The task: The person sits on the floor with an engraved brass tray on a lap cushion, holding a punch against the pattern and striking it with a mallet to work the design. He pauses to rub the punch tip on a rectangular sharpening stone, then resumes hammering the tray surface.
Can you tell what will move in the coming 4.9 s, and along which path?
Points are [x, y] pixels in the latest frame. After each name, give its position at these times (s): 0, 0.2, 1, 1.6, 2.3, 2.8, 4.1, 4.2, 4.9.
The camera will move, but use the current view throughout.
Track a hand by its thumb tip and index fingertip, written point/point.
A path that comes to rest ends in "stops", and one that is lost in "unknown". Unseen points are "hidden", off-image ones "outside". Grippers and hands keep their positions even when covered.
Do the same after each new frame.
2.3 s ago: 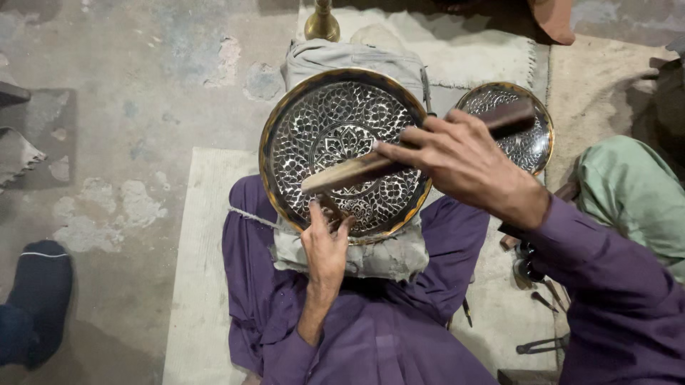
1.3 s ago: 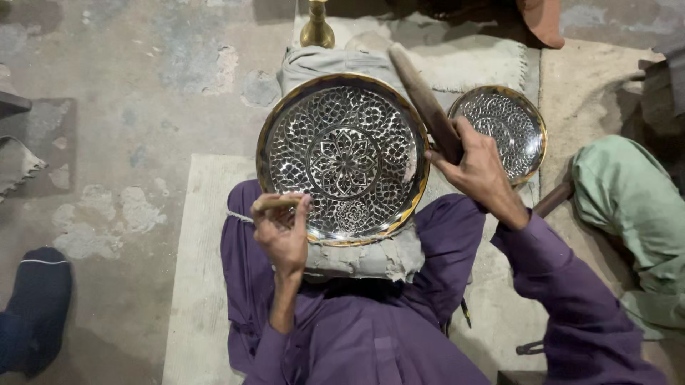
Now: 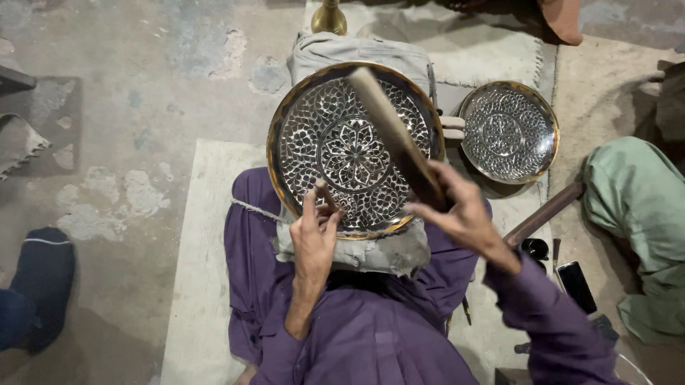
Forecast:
wooden stick mallet: [405, 148] [397, 152] [416, 158] [423, 155] [423, 159] [410, 144] [413, 144] [425, 158] [426, 154]
right hand: [409, 212]/[416, 170] [418, 193]/[416, 144] [420, 168]/[396, 141] [426, 161]/[392, 140] [423, 163]/[391, 146] [420, 164]/[396, 140] [427, 171]/[405, 138] [430, 170]/[401, 144] [431, 158]/[397, 139]

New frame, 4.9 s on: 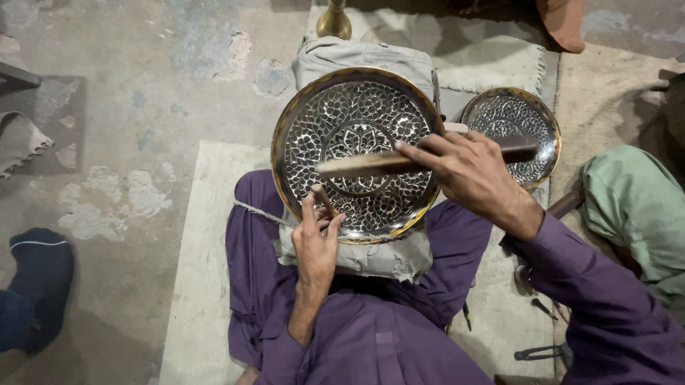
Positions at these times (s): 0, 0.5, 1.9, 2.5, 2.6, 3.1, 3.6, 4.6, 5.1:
wooden stick mallet: [428, 158] [402, 140] [422, 168] [423, 158] [396, 146] [397, 147] [401, 147] [414, 153] [425, 160]
right hand: [433, 163]/[399, 143] [411, 152]/[380, 141] [426, 170]/[396, 144] [422, 158]/[383, 140] [417, 162]/[389, 123] [423, 160]/[392, 128] [426, 160]/[398, 127] [425, 162]/[398, 137] [428, 167]/[401, 145]

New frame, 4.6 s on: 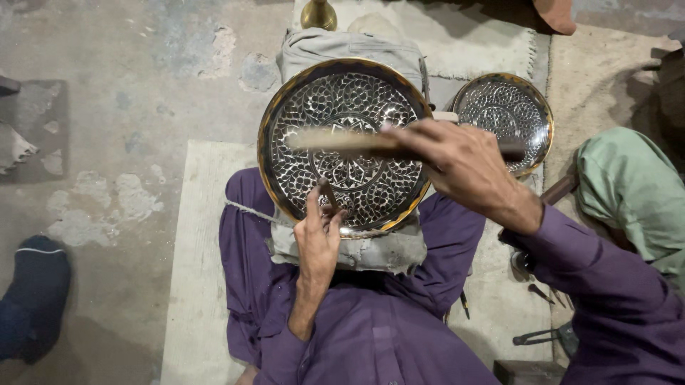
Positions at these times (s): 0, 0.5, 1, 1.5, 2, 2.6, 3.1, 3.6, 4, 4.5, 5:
wooden stick mallet: [407, 144] [418, 151] [422, 156] [422, 154] [408, 148] [413, 148] [433, 150] [478, 181] [477, 161] [480, 182] [488, 192]
small engraving punch: [329, 195] [332, 195] [332, 193] [324, 196] [324, 202] [318, 202] [344, 176] [382, 192] [385, 191] stops
left hand: [335, 215]/[321, 184] [337, 214]/[324, 183] [338, 213]/[323, 182] [341, 210]/[322, 190] [341, 210]/[325, 197] [326, 203]/[316, 185] [343, 203]/[342, 166] [370, 211]/[388, 181] [369, 210]/[388, 183] stops
right hand: [418, 153]/[389, 129] [421, 158]/[393, 136] [429, 158]/[392, 140] [432, 159]/[392, 135] [415, 148]/[367, 140] [426, 150]/[384, 132] [418, 181]/[434, 161] [401, 215]/[416, 202] [453, 218]/[473, 195] [466, 223]/[478, 194] [470, 223]/[476, 210]

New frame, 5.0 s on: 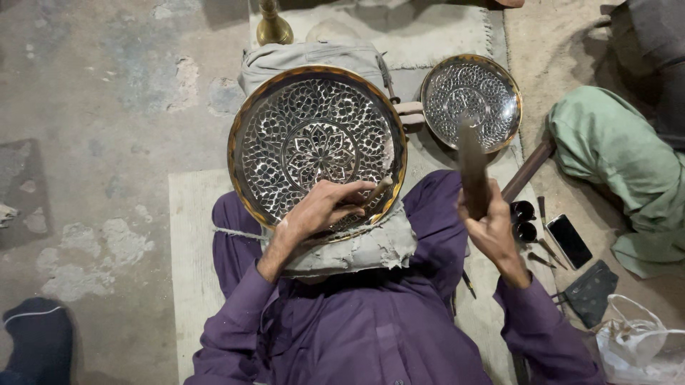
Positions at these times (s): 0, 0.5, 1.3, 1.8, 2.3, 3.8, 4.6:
wooden stick mallet: [473, 171] [479, 191] [445, 187] [471, 158] [449, 179] [449, 189] [475, 178]
right hand: [461, 205]/[465, 190] [465, 206]/[470, 191] [467, 214]/[462, 174] [465, 202]/[476, 155] [473, 201]/[470, 167] [475, 210]/[470, 185] [455, 217]/[461, 195]

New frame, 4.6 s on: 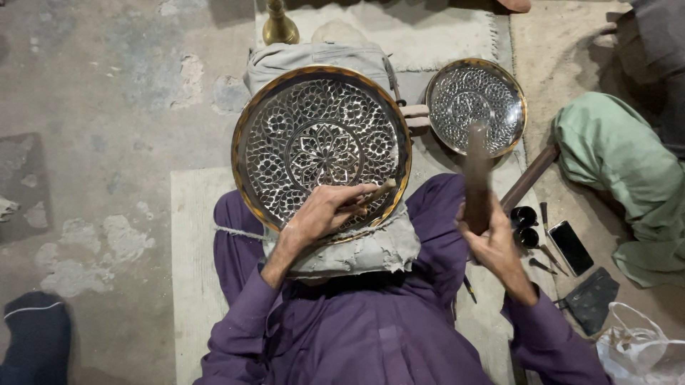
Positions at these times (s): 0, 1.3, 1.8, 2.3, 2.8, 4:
wooden stick mallet: [477, 182] [452, 209] [442, 231] [473, 244] [447, 241] [489, 223]
small engraving punch: [379, 191] [377, 202] [382, 213] [388, 222] [381, 214] [381, 216]
left hand: [366, 214]/[377, 185] [360, 221]/[378, 192] [362, 225]/[386, 206] stops
right hand: [457, 221]/[464, 199] [455, 243]/[462, 211] [454, 262]/[457, 229] [462, 257]/[475, 239] [463, 274]/[469, 243] [466, 252]/[475, 233]

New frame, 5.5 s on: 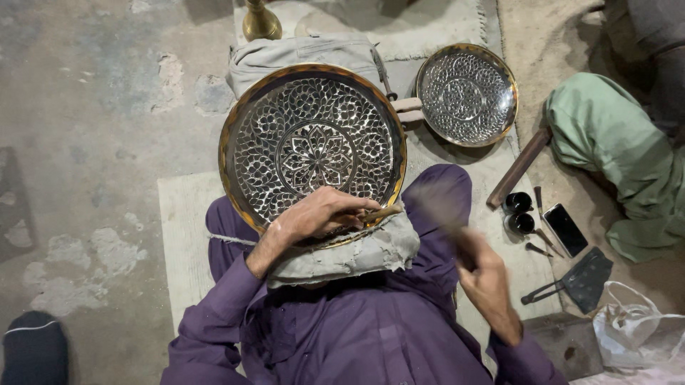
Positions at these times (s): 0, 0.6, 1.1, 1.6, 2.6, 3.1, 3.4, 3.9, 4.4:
wooden stick mallet: [449, 230] [467, 230] [482, 230] [463, 242] [428, 288] stops
small engraving punch: [382, 214] [385, 214] [386, 216] [383, 217] [394, 258] hidden hidden hidden [405, 229]
rectangular grey sharpening stone: hidden hidden hidden hidden hidden hidden [472, 233] [523, 214] [304, 201]
left hand: [359, 226]/[380, 204] [361, 226]/[383, 204] [360, 226]/[383, 204] [353, 228]/[378, 206] [386, 272]/[395, 258] [360, 297]/[364, 282] [344, 287]/[347, 274] [347, 237]/[358, 225] [240, 196]/[285, 168]
right hand: [458, 260]/[459, 230] [462, 253]/[468, 232] [459, 253]/[467, 237] [455, 254]/[457, 240] [440, 248]/[431, 237] [453, 234]/[458, 210] [453, 237]/[476, 213] [535, 237]/[547, 232] [378, 235]/[387, 206]

